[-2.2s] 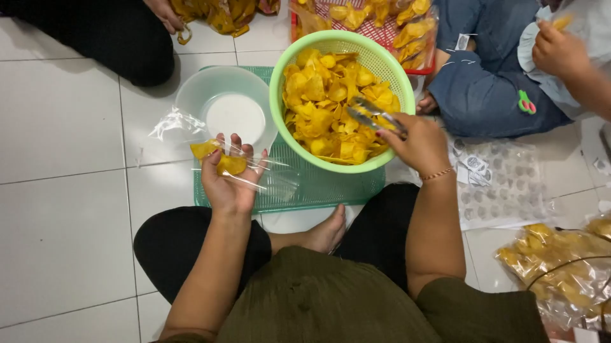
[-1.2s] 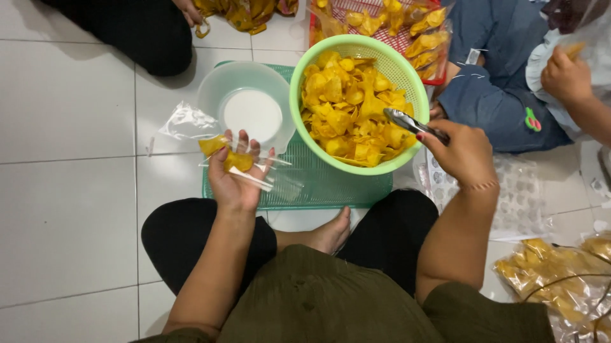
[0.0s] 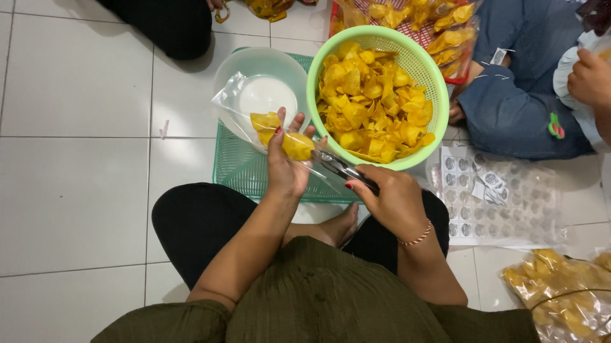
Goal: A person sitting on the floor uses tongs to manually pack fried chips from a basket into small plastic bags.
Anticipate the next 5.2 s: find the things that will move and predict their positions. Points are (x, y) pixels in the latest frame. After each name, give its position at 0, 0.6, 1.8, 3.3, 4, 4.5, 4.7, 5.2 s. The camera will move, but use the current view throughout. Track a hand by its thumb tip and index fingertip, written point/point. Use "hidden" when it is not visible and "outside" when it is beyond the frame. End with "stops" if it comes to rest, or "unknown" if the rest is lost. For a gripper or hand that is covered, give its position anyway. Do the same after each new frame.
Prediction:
metal tongs: (346, 171) (356, 157) (355, 147) (348, 167) (314, 166) (406, 106) (404, 107) (413, 112)
small clear plastic bag of chips: (283, 138) (268, 123) (286, 134) (272, 130) (273, 139) (266, 138) stops
left hand: (277, 129)/(281, 110) (277, 118)/(282, 109) (283, 117)/(296, 121) (251, 109)/(271, 99) (250, 105)/(263, 101) (244, 111)/(258, 110) (246, 114)/(259, 112) (246, 116)/(258, 112)
right hand: (352, 187)/(358, 171) (370, 176)/(366, 186) (331, 158)/(335, 131) (321, 182)/(324, 152) (321, 159)/(311, 134) (403, 120)/(433, 110) (402, 120)/(422, 121) (416, 123)/(424, 125)

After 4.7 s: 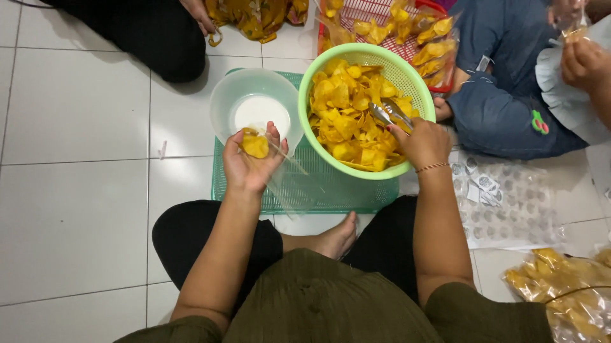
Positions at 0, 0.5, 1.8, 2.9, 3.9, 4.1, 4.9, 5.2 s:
metal tongs: (393, 116) (402, 120) (446, 123) (377, 179) (343, 196) (335, 203) (319, 199) (323, 192)
small clear plastic bag of chips: (262, 154) (260, 157) (255, 158) (273, 139) (278, 141) (286, 143) (282, 144) (258, 143)
yellow fried chip: hidden hidden hidden (324, 165) (304, 167) (297, 159) hidden hidden
left hand: (240, 133)/(253, 130) (240, 134)/(252, 130) (238, 140)/(255, 125) (231, 119)/(246, 114) (255, 128)/(258, 105) (267, 130)/(263, 108) (287, 144)/(290, 124) (246, 131)/(244, 113)
right hand: (391, 129)/(412, 128) (406, 130)/(414, 132) (453, 149)/(449, 147) (384, 197)/(392, 179) (349, 201)/(343, 206) (338, 197)/(333, 204) (321, 197)/(317, 201) (333, 206)/(324, 198)

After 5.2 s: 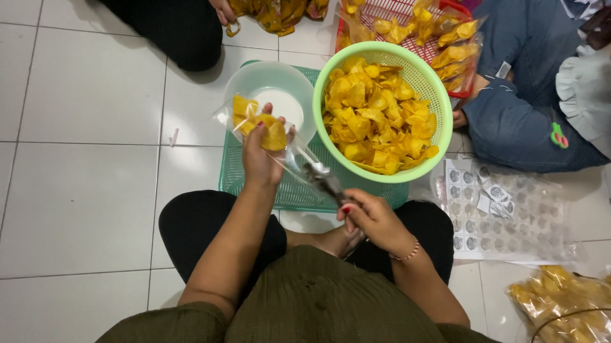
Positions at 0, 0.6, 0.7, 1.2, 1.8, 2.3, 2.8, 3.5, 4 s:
metal tongs: (334, 191) (358, 169) (362, 165) (356, 171) (328, 171) (405, 118) (386, 135) (404, 138) (374, 116)
small clear plastic bag of chips: (271, 136) (295, 151) (293, 148) (296, 148) (294, 150) (291, 153) (287, 154) stops
left hand: (260, 123)/(259, 105) (259, 118)/(282, 107) (250, 114)/(279, 104) (300, 142)/(294, 117) (271, 118)/(290, 116) (263, 123)/(285, 121) (262, 125)/(281, 120) stops
right hand: (344, 205)/(334, 196) (340, 182)/(346, 151) (340, 180)/(349, 148) (334, 186)/(343, 152) (320, 175)/(331, 138) (390, 141)/(412, 115) (380, 155)/(408, 130) (405, 157)/(417, 134) (382, 128)/(382, 110)

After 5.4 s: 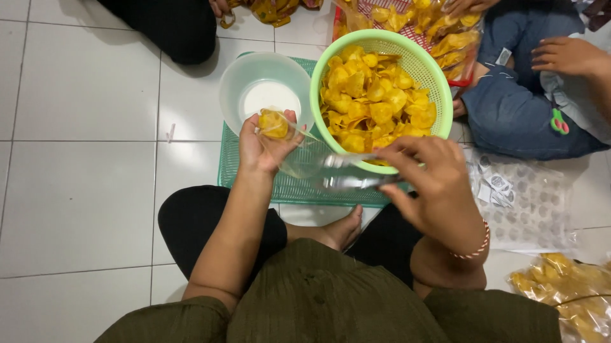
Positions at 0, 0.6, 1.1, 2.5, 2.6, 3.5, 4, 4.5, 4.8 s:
metal tongs: (363, 171) (306, 194) (405, 118) (371, 117) (366, 115) (377, 111) (402, 124) (352, 165) (358, 158)
yellow fried chip: hidden hidden hidden hidden hidden hidden hidden (297, 166) (295, 148)
left hand: (258, 117)/(275, 108) (261, 111)/(280, 108) (258, 116)/(275, 113) (255, 121)/(272, 117) (255, 121)/(272, 117) (257, 122)/(274, 117) (257, 120)/(274, 115) (268, 115)/(286, 113) (266, 116)/(284, 114)
right hand: (377, 186)/(376, 151) (318, 201)/(315, 173) (396, 149)/(419, 106) (380, 134)/(380, 109) (374, 130)/(372, 107) (385, 126)/(385, 102) (406, 138)/(405, 118) (365, 166)/(360, 152) (379, 165)/(375, 143)

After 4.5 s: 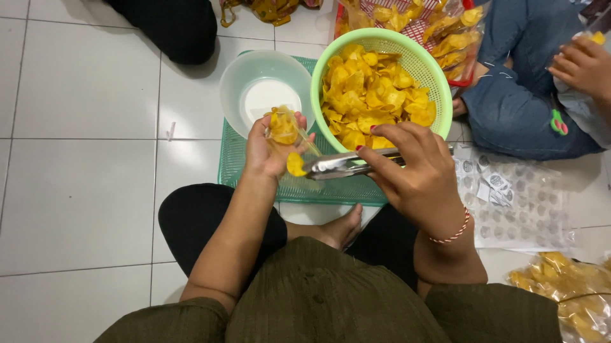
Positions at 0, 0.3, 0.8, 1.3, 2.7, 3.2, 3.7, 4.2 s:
metal tongs: (351, 164) (357, 157) (370, 131) (394, 126) (365, 165) (346, 151) (345, 142) (387, 137)
yellow fried chip: (296, 165) (295, 148) (291, 149) (287, 153) (292, 143) hidden hidden hidden
left hand: (268, 115)/(285, 113) (265, 116)/(283, 114) (262, 117)/(280, 115) (261, 118)/(279, 115) (262, 114)/(281, 112) (262, 114)/(274, 109) stops
right hand: (363, 165)/(359, 151) (378, 164)/(374, 142) (381, 149)/(384, 124) (405, 144)/(409, 124) (382, 169)/(387, 152) (360, 147)/(357, 147) (360, 152)/(361, 131) (378, 163)/(406, 121)

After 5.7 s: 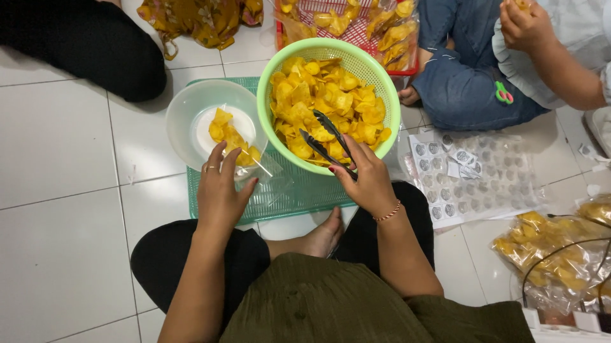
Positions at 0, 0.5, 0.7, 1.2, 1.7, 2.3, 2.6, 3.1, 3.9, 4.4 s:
metal tongs: (330, 145) (331, 145) (330, 145) (339, 140) (345, 134) (334, 106) (325, 90) (331, 92) (353, 134) (356, 153)
left hand: (254, 181)/(238, 150) (238, 170)/(233, 152) (257, 174)/(234, 151) (240, 188)/(233, 162) (235, 185)/(232, 186) (235, 186)/(233, 187) (235, 191)/(231, 190) (233, 192)/(232, 193) stops
right hand: (331, 168)/(343, 134) (333, 168)/(345, 134) (333, 169)/(344, 134) (339, 164)/(350, 131) (345, 152)/(355, 131) (343, 125)/(347, 98) (337, 105)/(335, 80) (343, 104)/(339, 84) (365, 153)/(361, 124) (368, 164)/(365, 154)

